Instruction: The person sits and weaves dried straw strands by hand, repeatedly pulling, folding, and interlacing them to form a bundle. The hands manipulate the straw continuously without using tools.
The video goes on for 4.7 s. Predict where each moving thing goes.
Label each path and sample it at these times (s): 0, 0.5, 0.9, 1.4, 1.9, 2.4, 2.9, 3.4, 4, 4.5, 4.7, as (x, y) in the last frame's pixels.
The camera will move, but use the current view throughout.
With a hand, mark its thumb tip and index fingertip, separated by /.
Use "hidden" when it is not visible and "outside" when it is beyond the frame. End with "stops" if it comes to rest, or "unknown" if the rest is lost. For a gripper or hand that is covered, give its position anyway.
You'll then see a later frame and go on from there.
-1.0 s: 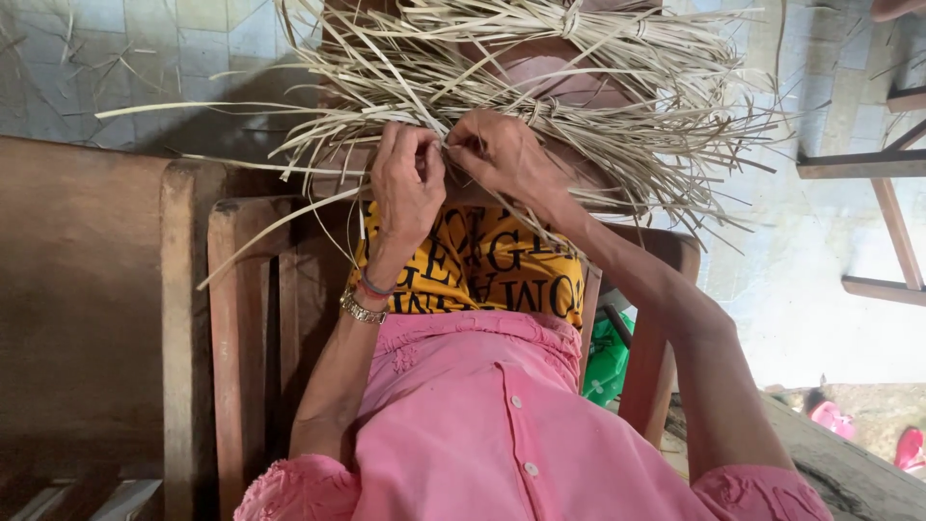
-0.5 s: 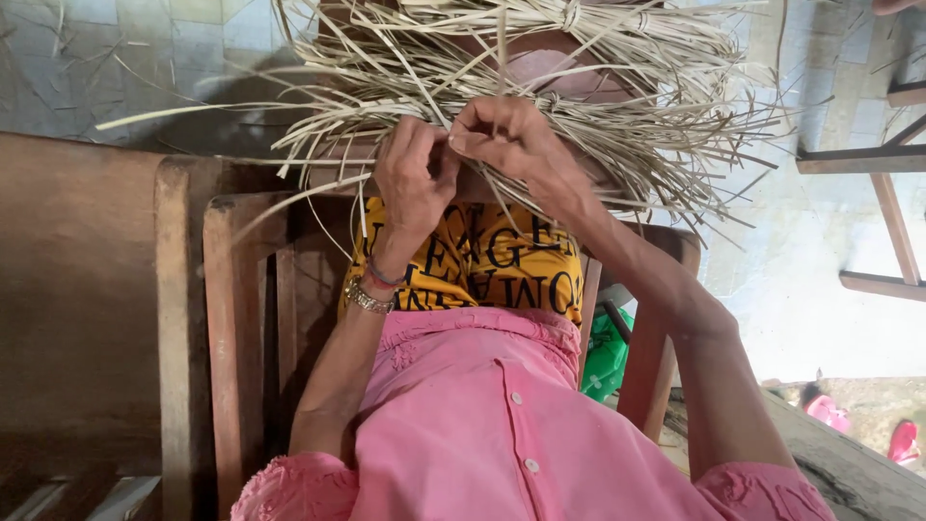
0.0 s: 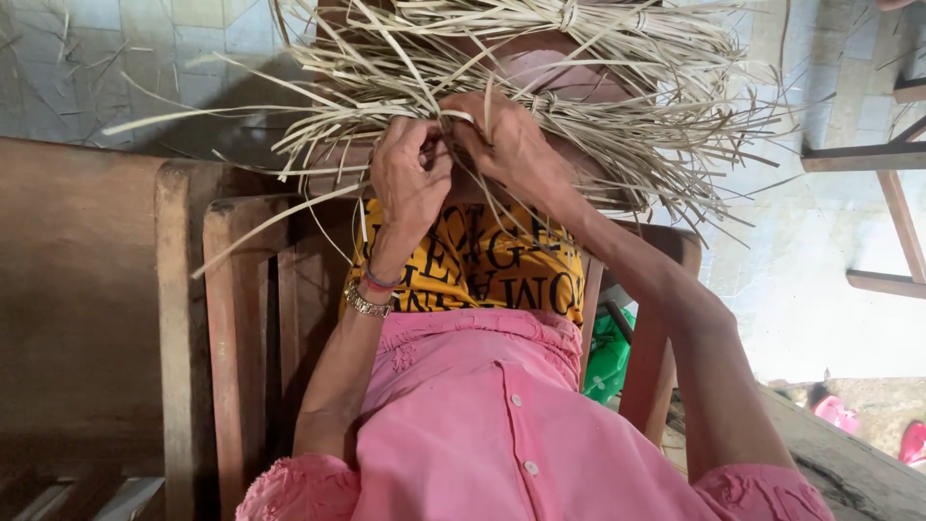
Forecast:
partly woven straw piece: (443, 126) (444, 127) (449, 130) (451, 133) (454, 127) (449, 129) (458, 132) (463, 133) (459, 128) (464, 120) (465, 118)
left hand: (437, 148)/(439, 139) (441, 160)/(431, 158) (439, 148)/(443, 134) (441, 136)/(439, 132) (437, 142)/(438, 137) (445, 133)/(447, 133) (450, 134)/(450, 140) (462, 143)/(456, 136) (466, 138)/(453, 135) (457, 125)/(454, 121) (456, 130)/(457, 126)
right hand: (460, 122)/(445, 106) (455, 119)/(465, 123) (457, 134)/(467, 142) (468, 145)/(466, 144) (481, 142)/(471, 136) (474, 148)/(475, 147) (470, 140)/(471, 141) (487, 138)/(488, 126) (490, 135)/(463, 105) (481, 137)/(482, 130) (488, 121)/(501, 123)

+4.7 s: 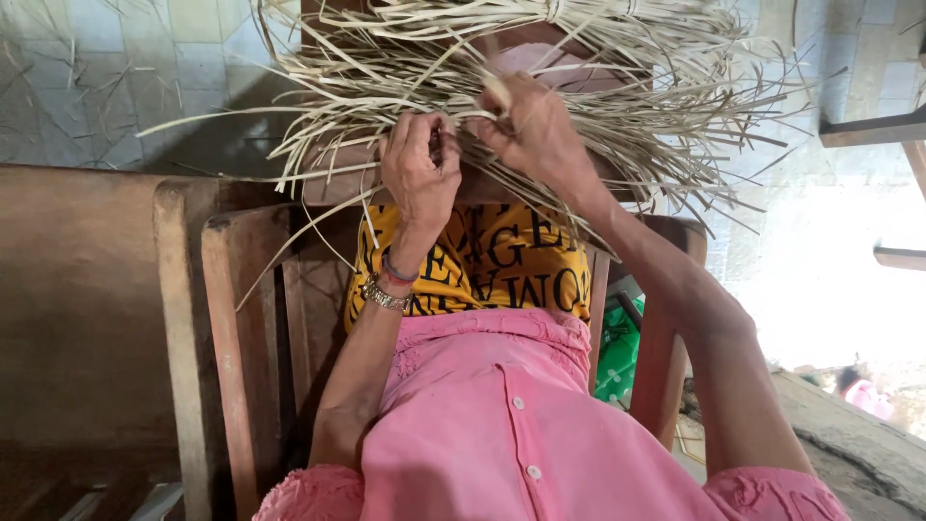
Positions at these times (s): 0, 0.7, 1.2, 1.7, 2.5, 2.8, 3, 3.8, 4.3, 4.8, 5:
partly woven straw piece: (451, 120) (456, 135) (459, 135) (461, 148) (453, 141) (456, 138) (454, 138) (454, 151) (448, 157) (451, 155) (442, 147)
left hand: (444, 133)/(444, 129) (464, 148)/(457, 138) (449, 125)/(443, 128) (459, 129)/(453, 141) (456, 127)/(450, 134) (448, 123)/(452, 117) (437, 108)/(443, 102) (250, 47)/(252, 55) (423, 165)/(414, 148) (441, 141)/(432, 151) (439, 144)/(430, 154)
right hand: (474, 122)/(488, 123) (472, 131)/(474, 136) (488, 112)/(475, 113) (497, 179)/(509, 132) (470, 186)/(463, 149) (490, 188)/(470, 160) (489, 188)/(468, 163) (498, 176)/(470, 145) (492, 184)/(462, 146) (483, 181)/(466, 159) (525, 119)/(542, 80)

